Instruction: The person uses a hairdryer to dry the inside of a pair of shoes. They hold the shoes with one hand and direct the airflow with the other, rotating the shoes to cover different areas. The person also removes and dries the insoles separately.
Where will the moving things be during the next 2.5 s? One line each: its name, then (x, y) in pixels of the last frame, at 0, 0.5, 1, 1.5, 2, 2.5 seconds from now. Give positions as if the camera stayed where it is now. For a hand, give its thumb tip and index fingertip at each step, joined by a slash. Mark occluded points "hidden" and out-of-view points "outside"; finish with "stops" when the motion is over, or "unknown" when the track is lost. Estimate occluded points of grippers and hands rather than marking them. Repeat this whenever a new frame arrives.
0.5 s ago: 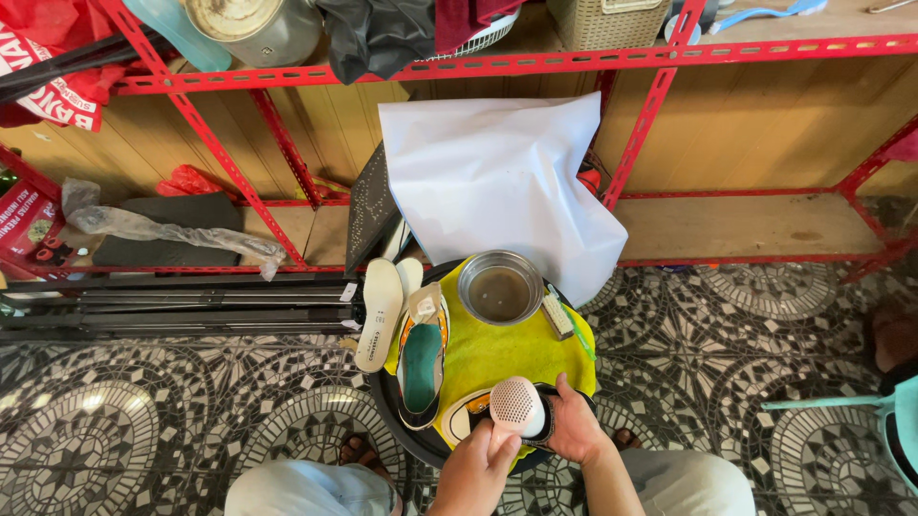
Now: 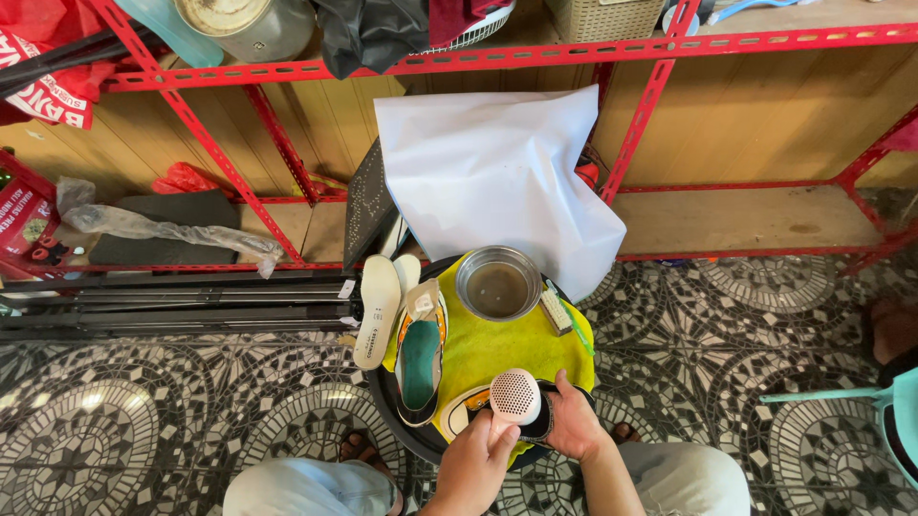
white hairdryer: (514, 398) (510, 395) (499, 403) (483, 397) (485, 393) (472, 391)
patterned slip-on shoe with black interior: (536, 420) (533, 419) (532, 409) (520, 408) (523, 408) (513, 409)
left hand: (514, 430)/(499, 431) (512, 426)/(497, 425) (500, 434)/(486, 434) (486, 427)/(472, 428) (487, 424)/(478, 424) (474, 422)/(463, 422)
right hand: (556, 368)/(508, 385) (555, 369)/(507, 385) (566, 365)/(517, 385) (550, 386)/(540, 395) (546, 394)/(541, 397) (526, 381)/(518, 391)

